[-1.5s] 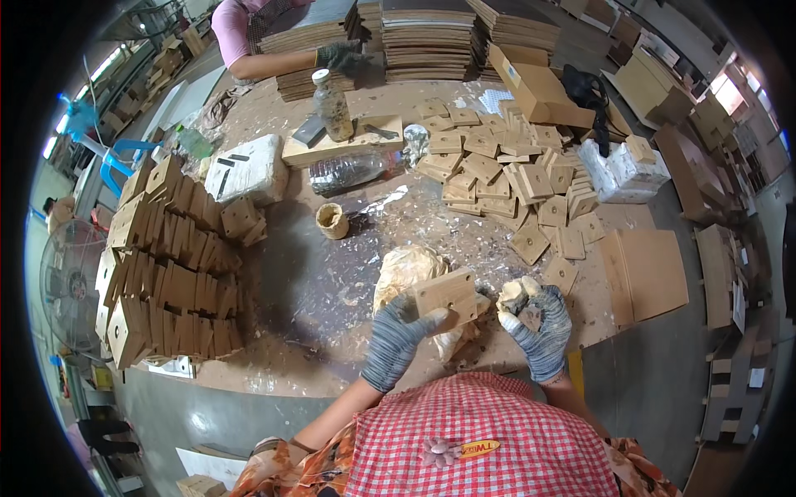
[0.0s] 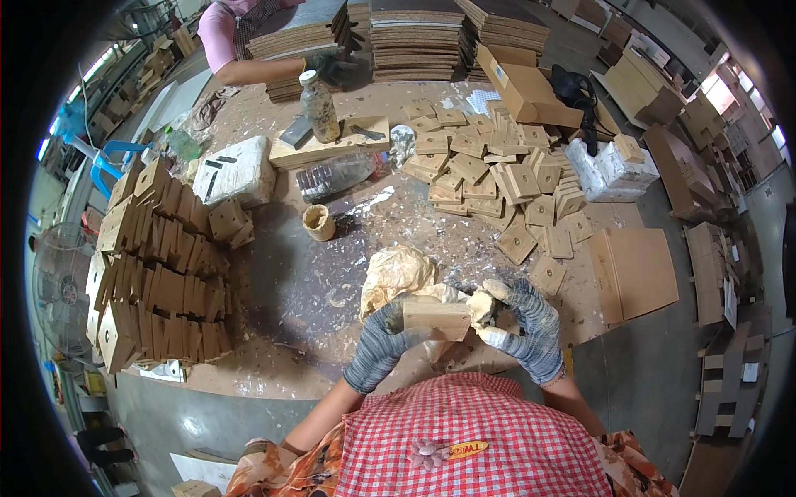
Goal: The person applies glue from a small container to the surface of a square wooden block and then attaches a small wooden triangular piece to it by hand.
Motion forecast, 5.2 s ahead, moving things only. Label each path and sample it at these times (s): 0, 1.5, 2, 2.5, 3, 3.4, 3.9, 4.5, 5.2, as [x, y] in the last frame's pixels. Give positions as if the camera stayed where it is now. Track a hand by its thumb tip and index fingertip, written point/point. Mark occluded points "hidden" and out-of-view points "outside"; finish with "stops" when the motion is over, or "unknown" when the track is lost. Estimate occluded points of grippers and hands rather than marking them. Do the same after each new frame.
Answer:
square wooden block with holes: [437, 319] [440, 325] [438, 313] [439, 327] [451, 331] [439, 325] [431, 318] stops
lump of beige putty: [481, 306] [474, 301] [436, 333] [461, 300] [480, 286] [467, 299] [483, 304] [466, 318] [480, 292]
left hand: [430, 333]/[426, 304] [417, 296]/[458, 299] [419, 305]/[445, 298] [421, 305]/[449, 307] [435, 327]/[460, 312] [430, 329]/[449, 311] [417, 311]/[445, 295] [413, 298]/[426, 284] [413, 304]/[427, 290]
right hand: [482, 335]/[491, 290] [488, 324]/[476, 286] [435, 353]/[435, 313] [462, 322]/[466, 281] [478, 307]/[487, 271] [462, 319]/[470, 282] [479, 324]/[488, 291] [465, 343]/[473, 304] [477, 314]/[486, 277]

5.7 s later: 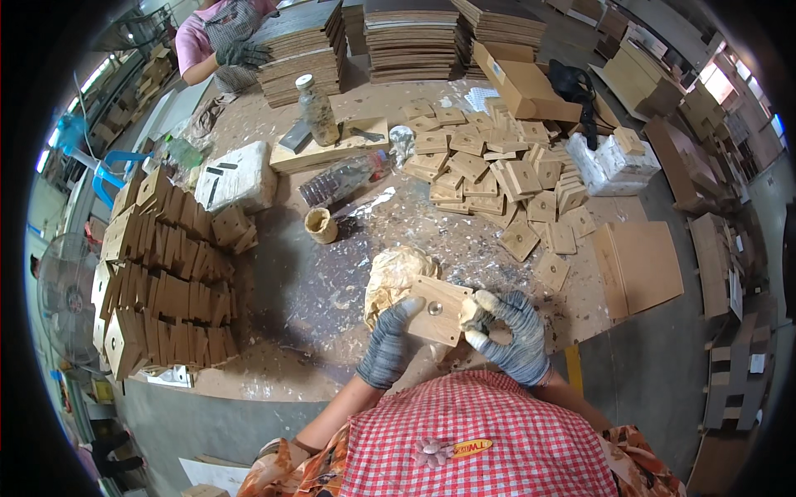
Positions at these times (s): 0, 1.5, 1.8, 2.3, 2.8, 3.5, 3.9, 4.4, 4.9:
square wooden block with holes: [438, 311] [432, 296] [433, 295] [425, 289] [427, 296] [428, 293] [427, 300] [439, 305] [414, 290]
lump of beige putty: [473, 313] [475, 301] [483, 293] [438, 344] [478, 294] [441, 339] [483, 293] [471, 276] [501, 289]
left hand: [420, 303]/[433, 291] [432, 317]/[432, 303] [434, 319]/[432, 307] [429, 306]/[429, 294] [429, 314]/[428, 293] [432, 309]/[429, 291] [432, 318]/[430, 299] [444, 326]/[434, 300] [414, 303]/[414, 287]
right hand: [471, 336]/[479, 299] [469, 325]/[478, 295] [477, 312]/[488, 282] [443, 366]/[446, 331] [471, 316]/[482, 287] [445, 356]/[444, 327] [478, 313]/[487, 283] [468, 296]/[475, 271] [494, 301]/[498, 287]

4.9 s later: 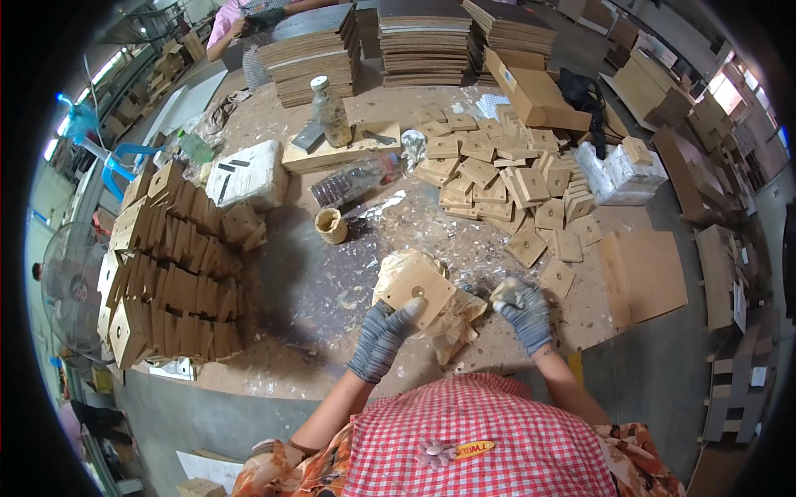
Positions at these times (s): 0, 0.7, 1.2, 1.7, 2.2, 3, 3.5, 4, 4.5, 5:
square wooden block with holes: [419, 292] [417, 303] [389, 294] [400, 321] [392, 327] hidden hidden [415, 310] [419, 303] [413, 313]
stained cream cloth rag: [434, 304] [434, 304] [426, 277] [421, 279] [396, 290] [414, 283] stops
left hand: [419, 305]/[420, 289] [391, 300]/[410, 302] [389, 314]/[389, 305] [391, 336]/[400, 333] [406, 349]/[403, 342] [406, 349]/[396, 339] [406, 338]/[401, 336] [417, 327]/[410, 327] [423, 318]/[417, 319] [404, 331]/[390, 328]
right hand: [498, 306]/[502, 291] [463, 316]/[476, 294] [440, 313]/[443, 304] [449, 284]/[455, 284] [394, 339]/[404, 328] [406, 327]/[415, 321] [406, 333]/[413, 321] [434, 295]/[440, 292] [433, 286]/[436, 280] [408, 309]/[410, 302]

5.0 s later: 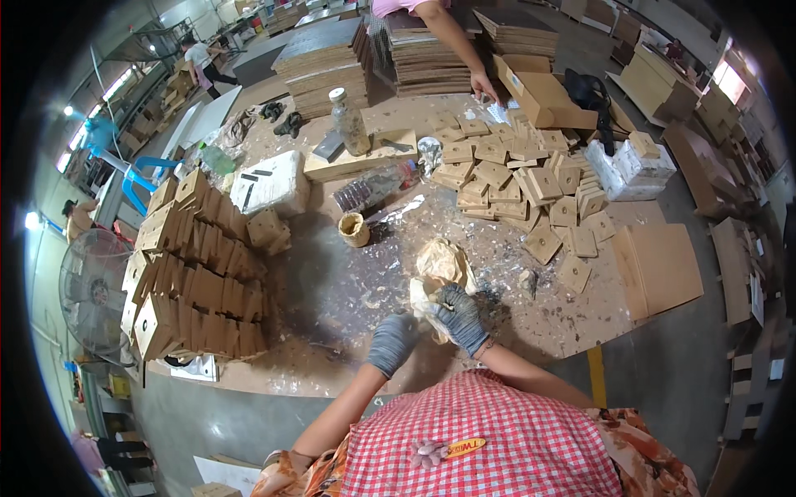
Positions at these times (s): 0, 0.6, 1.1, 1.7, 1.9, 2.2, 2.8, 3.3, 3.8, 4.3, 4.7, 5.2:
square wooden block with holes: [435, 310] [429, 322] [431, 306] [417, 296] [401, 297] [394, 301] [322, 260] [279, 225] [266, 223] stops
lump of beige putty: [530, 282] [530, 282] [530, 282] [530, 282] [530, 282] [530, 282] [530, 282] [530, 282] [530, 282] [523, 286] [533, 283] [546, 303]
stained cream cloth rag: [440, 281] [443, 282] [453, 326] [448, 316] [452, 316] [456, 314] [462, 318] stops
left hand: [427, 328]/[414, 326] [416, 327]/[419, 320] [409, 312]/[416, 308] [412, 308]/[434, 303] [414, 308]/[437, 302] [415, 309]/[435, 303] [319, 269]/[329, 266] [266, 230]/[268, 228] [252, 245]/[252, 244] [348, 228]/[345, 216] [453, 219]/[441, 212] [481, 215]/[458, 219]
right hand: [431, 306]/[433, 300] [447, 287]/[447, 289] [462, 297]/[455, 292] [459, 309]/[475, 278] [463, 311]/[480, 279] [470, 311]/[486, 279] [482, 320]/[492, 291] [528, 311]/[540, 290] [548, 306]/[557, 294] [514, 298]/[529, 277] [526, 296]/[531, 280] [540, 313]/[539, 300]

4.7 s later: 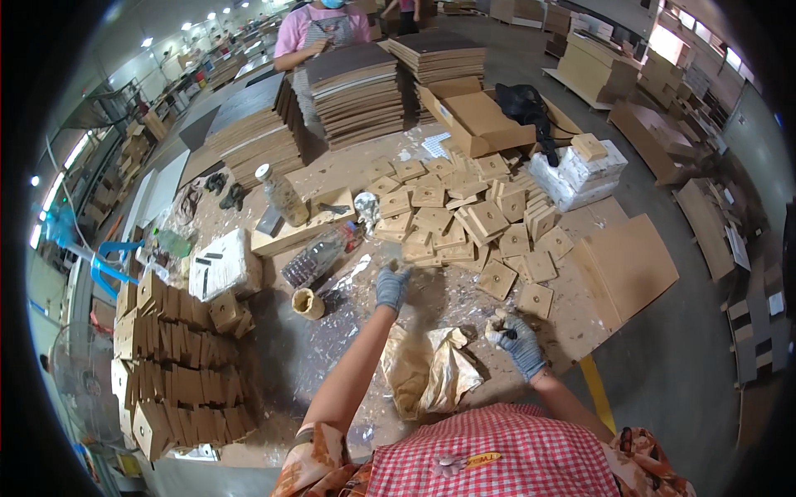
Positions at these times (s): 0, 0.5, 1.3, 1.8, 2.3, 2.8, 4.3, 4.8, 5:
lump of beige putty: [496, 327] [511, 347] [482, 327] [420, 359] [407, 374] [439, 355] [449, 337] [435, 338] [431, 352]
square wooden block with holes: hidden [422, 243] [439, 327] [418, 348] [410, 356] [422, 353] [418, 371] [413, 370] [395, 363]
left hand: [413, 267]/[400, 260] [439, 258]/[418, 265] [440, 336]/[443, 321] [427, 368]/[422, 363] [426, 373]/[416, 370] [425, 372]/[420, 368] [412, 387]/[412, 370] [402, 381]/[408, 370] [390, 375]/[399, 366]
right hand: [495, 335]/[498, 317] [511, 350]/[509, 335] [503, 326]/[478, 316] [432, 369]/[427, 328] [415, 386]/[415, 347] [456, 344]/[434, 327] [452, 344]/[453, 318] [437, 349]/[439, 320] [432, 364]/[434, 338]

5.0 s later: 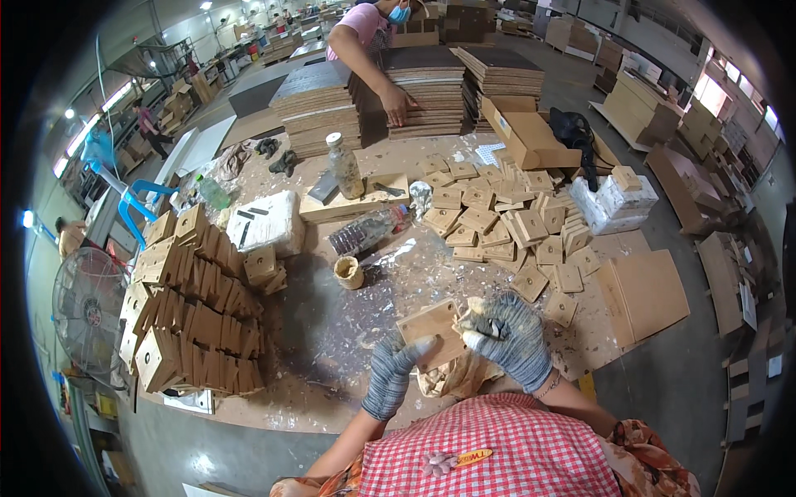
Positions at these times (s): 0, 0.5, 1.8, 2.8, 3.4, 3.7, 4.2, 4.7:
lump of beige putty: [474, 323] [473, 331] [494, 306] [494, 315] [507, 304] [507, 315] stops
square wooden block with holes: [433, 334] [425, 325] [429, 320] [430, 326] [415, 321] [414, 330] [425, 331] [416, 338]
left hand: [428, 343]/[433, 340] [409, 332]/[415, 326] [431, 336]/[436, 326] [435, 340]/[438, 325] [416, 332]/[419, 319] [412, 340]/[413, 333] [426, 348]/[426, 343] [414, 350]/[417, 348]
right hand: [469, 338]/[474, 314] [474, 347]/[478, 328] [488, 323]/[498, 291] [487, 326]/[494, 308] [493, 316]/[500, 298] [482, 333]/[492, 313] [446, 353]/[443, 340] [455, 347]/[459, 337]

